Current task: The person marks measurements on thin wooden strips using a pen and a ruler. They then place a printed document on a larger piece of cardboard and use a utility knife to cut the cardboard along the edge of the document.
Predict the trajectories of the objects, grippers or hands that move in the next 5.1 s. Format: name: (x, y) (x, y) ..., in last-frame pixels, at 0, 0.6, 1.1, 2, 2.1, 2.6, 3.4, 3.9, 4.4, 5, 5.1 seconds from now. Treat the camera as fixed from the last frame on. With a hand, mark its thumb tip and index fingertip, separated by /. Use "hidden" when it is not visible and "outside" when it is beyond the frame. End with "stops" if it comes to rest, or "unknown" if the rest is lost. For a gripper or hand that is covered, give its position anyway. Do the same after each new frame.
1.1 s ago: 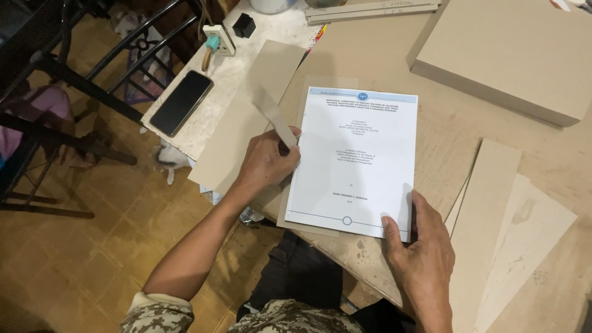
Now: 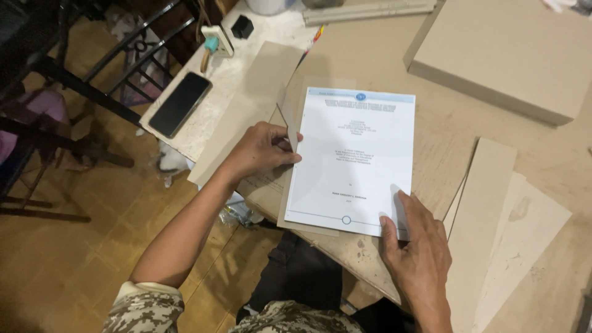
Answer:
narrow cardboard strip: (289, 120) (278, 127) (338, 231) (384, 264) (390, 265) (408, 284) (381, 267) (247, 115) (279, 121) (285, 121) (286, 120)
left hand: (300, 160)/(291, 157) (294, 177)/(301, 180) (323, 283)/(311, 287) (348, 240)/(366, 283) (338, 233)/(365, 273) (337, 275)/(367, 253) (332, 275)/(356, 265) (268, 139)/(272, 121) (296, 150)/(297, 136) (299, 158)/(303, 144) (299, 157)/(303, 144)
right hand: (384, 220)/(401, 193) (389, 222)/(416, 192) (358, 231)/(371, 196) (450, 251)/(449, 276) (462, 253)/(458, 271) (470, 302)/(485, 300) (400, 265)/(410, 237) (415, 217)/(441, 190) (390, 216)/(415, 190) stops

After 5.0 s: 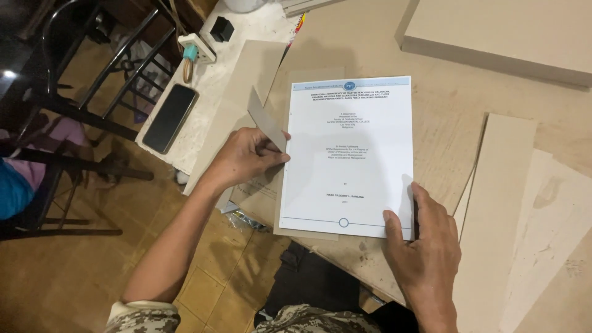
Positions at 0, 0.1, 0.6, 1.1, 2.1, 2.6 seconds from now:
narrow cardboard strip: (267, 122) (267, 121) (275, 125) (280, 127) hidden hidden
right hand: (391, 215)/(415, 186) (391, 215)/(415, 186) (385, 199)/(407, 168) (384, 179)/(413, 139) outside outside

